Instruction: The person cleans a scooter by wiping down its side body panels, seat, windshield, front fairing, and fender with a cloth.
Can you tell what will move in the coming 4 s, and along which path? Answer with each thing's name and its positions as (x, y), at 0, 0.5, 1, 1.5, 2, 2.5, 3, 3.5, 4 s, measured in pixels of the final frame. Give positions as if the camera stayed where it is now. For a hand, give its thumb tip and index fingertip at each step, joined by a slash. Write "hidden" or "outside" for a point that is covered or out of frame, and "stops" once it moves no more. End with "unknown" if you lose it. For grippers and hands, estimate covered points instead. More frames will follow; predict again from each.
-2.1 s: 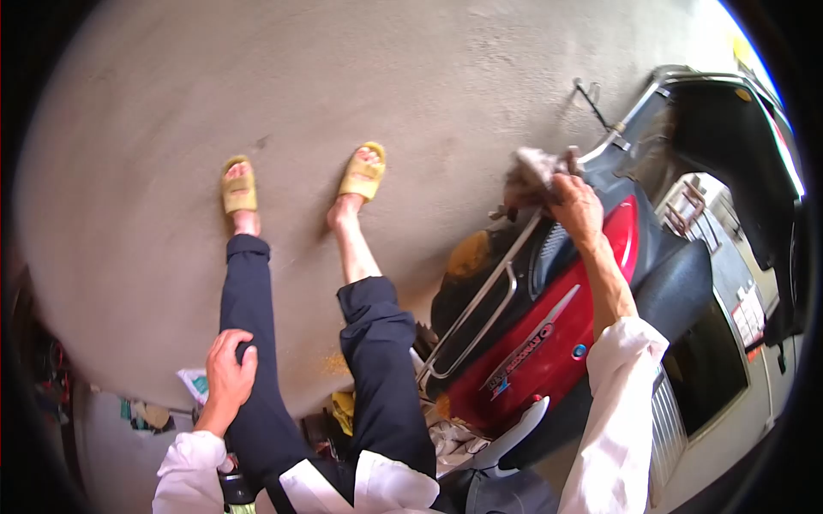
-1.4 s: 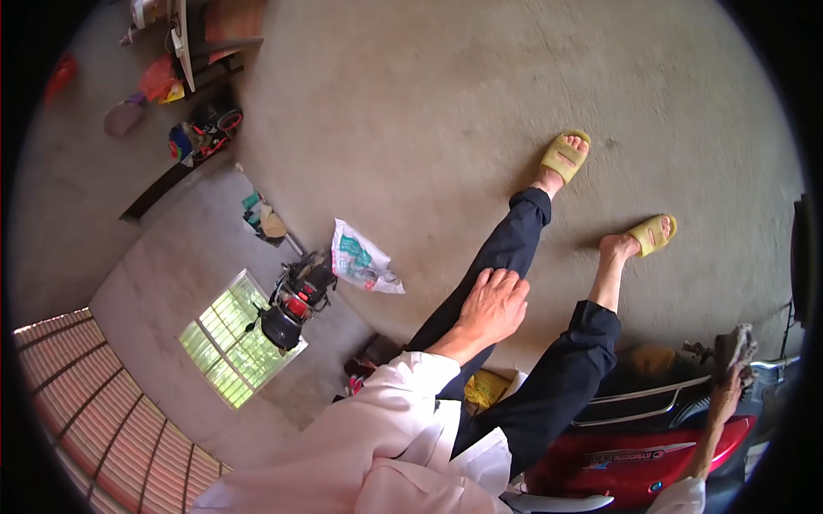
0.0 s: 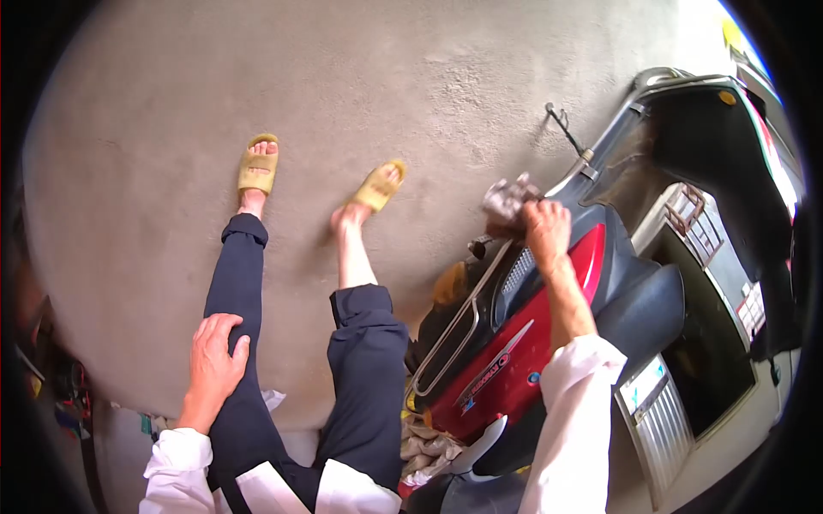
gray-brown striped cloth: (511, 204) (489, 214) (479, 227) (469, 220) (495, 203) (469, 166) (467, 217) (479, 271) (481, 252)
left hand: (243, 340)/(236, 322) (282, 324)/(276, 306) (271, 307)/(265, 286) (261, 299)/(257, 279) (270, 301)/(264, 276) (375, 229)/(351, 199) (457, 220)/(451, 210) (467, 286)/(475, 271) (473, 271)/(474, 253)
right hand: (533, 216)/(530, 212) (512, 216)/(510, 217) (462, 230)/(468, 216) (459, 226)/(463, 206) (470, 222)/(474, 202) (480, 199)/(481, 181) (625, 350)/(649, 338) (627, 373)/(643, 364) (619, 360)/(643, 357)

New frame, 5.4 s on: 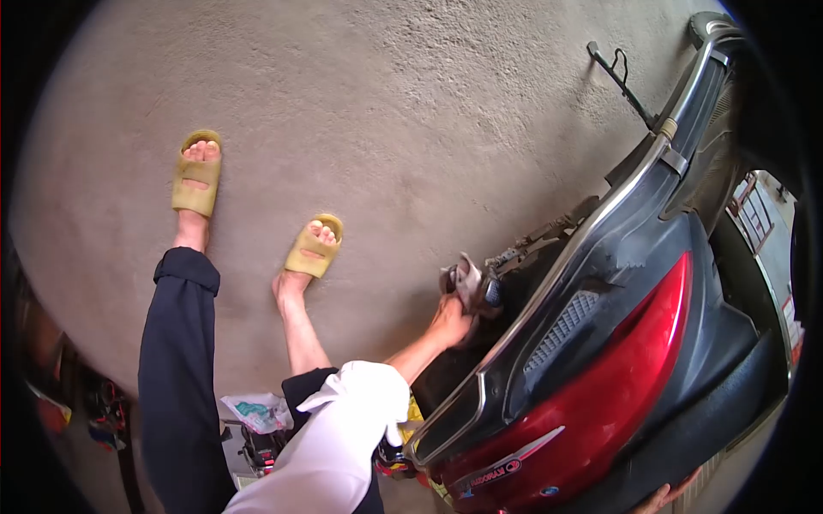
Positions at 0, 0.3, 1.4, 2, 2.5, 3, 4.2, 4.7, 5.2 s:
gray-brown striped cloth: (464, 285) (465, 314) (573, 178) (577, 178) (504, 274) (664, 183) (620, 389) (653, 282) (645, 294)
left hand: (475, 311)/(476, 300) (475, 343)/(472, 331) (586, 205)/(576, 208) (590, 177)/(581, 177) (535, 270)/(510, 270) (666, 213)/(646, 190) outside/(571, 419) (398, 344)/(405, 269) (442, 356)/(432, 277)
right hand: (667, 484)/(698, 464) (669, 484)/(697, 464) (667, 487)/(696, 467) (667, 487)/(697, 467) (668, 486)/(697, 466) (666, 482)/(695, 465) (650, 402)/(664, 335) (638, 320)/(642, 302) (641, 313)/(645, 303)

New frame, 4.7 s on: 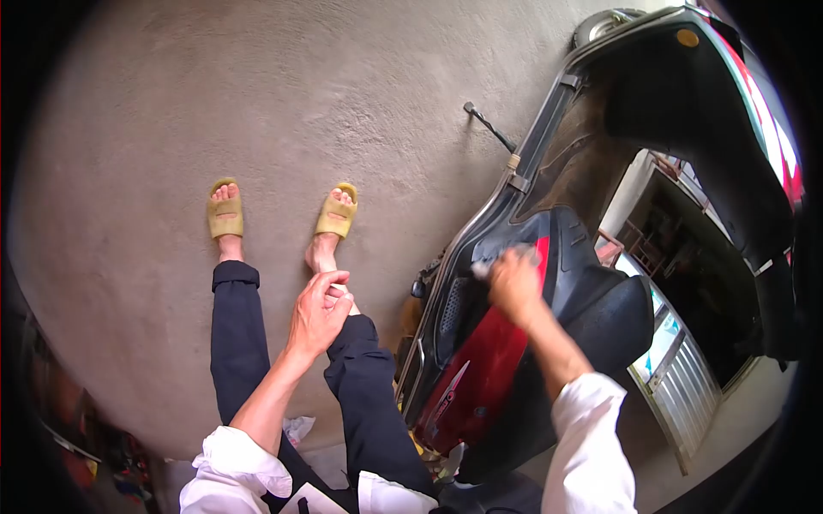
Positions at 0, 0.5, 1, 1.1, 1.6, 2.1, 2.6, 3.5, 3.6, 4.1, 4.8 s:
gray-brown striped cloth: (502, 262) (491, 270) (461, 314) (476, 286) (446, 338) (436, 323) (441, 316) (539, 214) (531, 218) (494, 274) (498, 329)
left hand: (346, 297)/(345, 275) (357, 297)/(352, 275) (339, 283)/(335, 262) (337, 278)/(333, 257) (339, 288)/(335, 266) (339, 287)/(336, 263) (342, 290)/(339, 269) (355, 290)/(350, 269) (352, 288)/(347, 268) (344, 279)/(340, 260) (340, 276)/(338, 257)
right hand: (494, 286)/(498, 275) (488, 281)/(494, 275) (452, 330)/(460, 327) (475, 293)/(481, 283) (431, 344)/(438, 341) (422, 338)/(446, 322) (438, 345)/(450, 313) (551, 229)/(547, 205) (538, 235)/(532, 214) (504, 279)/(500, 262) (504, 347)/(492, 334)

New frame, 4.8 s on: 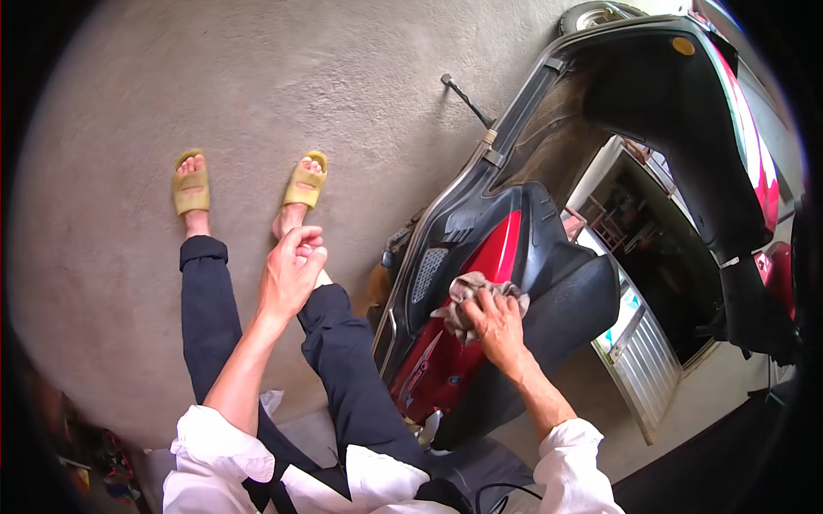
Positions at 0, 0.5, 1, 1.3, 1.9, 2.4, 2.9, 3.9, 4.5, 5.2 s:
gray-brown striped cloth: (473, 301) (466, 317) (454, 302) (439, 352) (447, 338) (460, 321) (408, 402) (425, 397) (409, 431) (432, 404)
left hand: (320, 252)/(316, 232) (321, 263)/(314, 242) (320, 256)/(314, 232) (324, 262)/(318, 241) (327, 270)/(323, 248) (326, 275)/(323, 253) (320, 280)/(316, 257) (289, 310)/(286, 291) (417, 425)/(402, 398) (440, 424)/(447, 403)
right hand: (479, 319)/(468, 306) (477, 338)/(464, 308) (468, 326)/(468, 295) (452, 373)/(441, 351) (464, 360)/(456, 339) (465, 347)/(466, 328) (426, 416)/(422, 398) (429, 414)/(426, 404) (400, 440)/(406, 414) (424, 412)/(419, 391)

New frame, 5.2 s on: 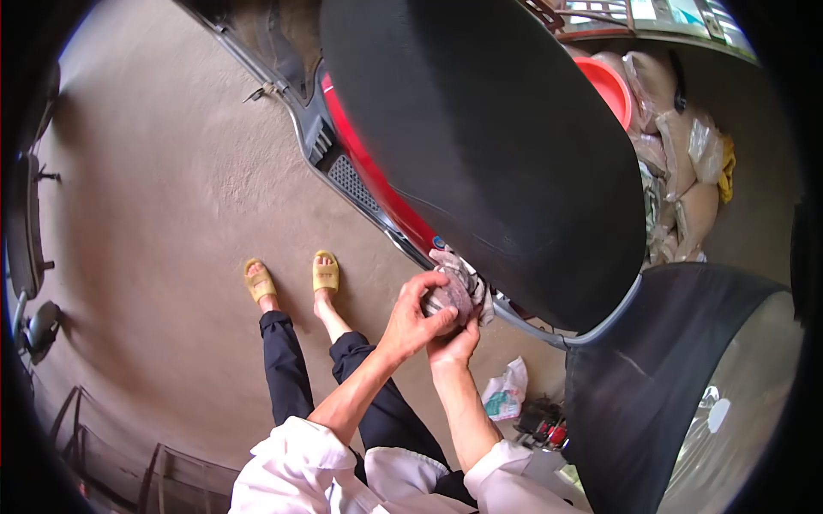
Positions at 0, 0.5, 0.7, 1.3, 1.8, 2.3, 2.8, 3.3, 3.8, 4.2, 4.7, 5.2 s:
gray-brown striped cloth: (455, 292) (426, 283) (456, 292) (446, 279) (465, 304) (476, 347) (466, 337) (497, 347) (487, 339) (500, 337) (458, 333) (379, 227)
left hand: (456, 315)/(447, 281) (423, 303)/(419, 287) (460, 309)/(471, 290) (437, 297)/(463, 281) (456, 310)/(482, 286) (466, 331)/(462, 319) (450, 325)/(453, 318) (492, 331)/(494, 319) (475, 328)/(475, 317) (489, 346)/(491, 338) (429, 338)/(436, 334) (353, 235)/(363, 233)
right hand: (480, 304)/(453, 284) (449, 307)/(420, 290) (471, 306)/(448, 288) (465, 289)/(441, 277) (489, 306)/(472, 292) (512, 342)/(489, 324) (489, 327)/(499, 302) (505, 323)/(509, 313) (519, 325)/(517, 312) (530, 328)/(537, 318) (480, 342)/(488, 308) (406, 226)/(421, 214)

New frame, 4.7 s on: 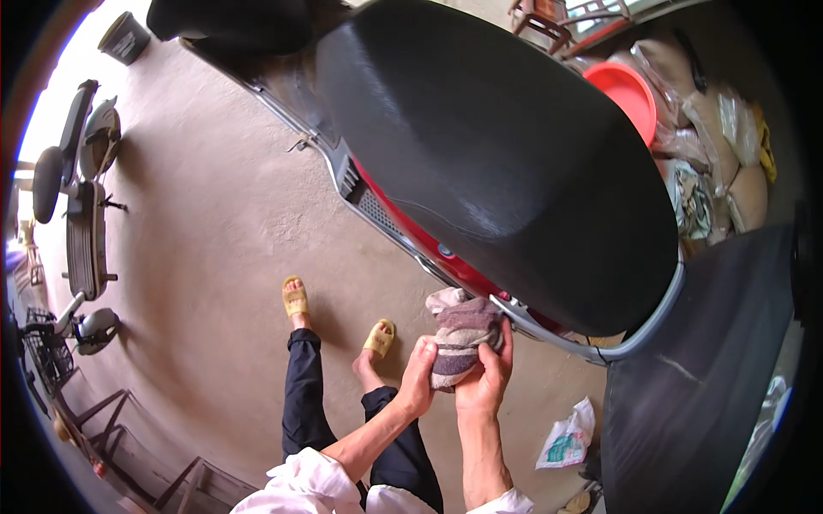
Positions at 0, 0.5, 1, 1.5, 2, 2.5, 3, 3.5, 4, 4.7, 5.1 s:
gray-brown striped cloth: (463, 337) (386, 237) (338, 234) (330, 164) (336, 162) (327, 142) (273, 118) (236, 251) (231, 269) (220, 276) (220, 280)
left hand: (430, 340)/(442, 339) (359, 243)/(374, 245) (341, 262)/(353, 253) (229, 329)/(234, 326) (255, 328)/(248, 326) (256, 325)/(249, 320) (253, 322)/(247, 316) (239, 256)/(245, 234) (216, 276)/(238, 263) (207, 285)/(226, 270) (207, 289)/(224, 275)
right hand: (485, 345)/(499, 313) (408, 232)/(427, 224) (330, 243)/(365, 218) (338, 169)/(338, 168) (346, 172)/(344, 168) (333, 155)/(331, 150) (284, 123)/(276, 123) (248, 263)/(234, 246) (442, 384)/(449, 432) (372, 394)/(413, 410) (334, 389)/(383, 412)

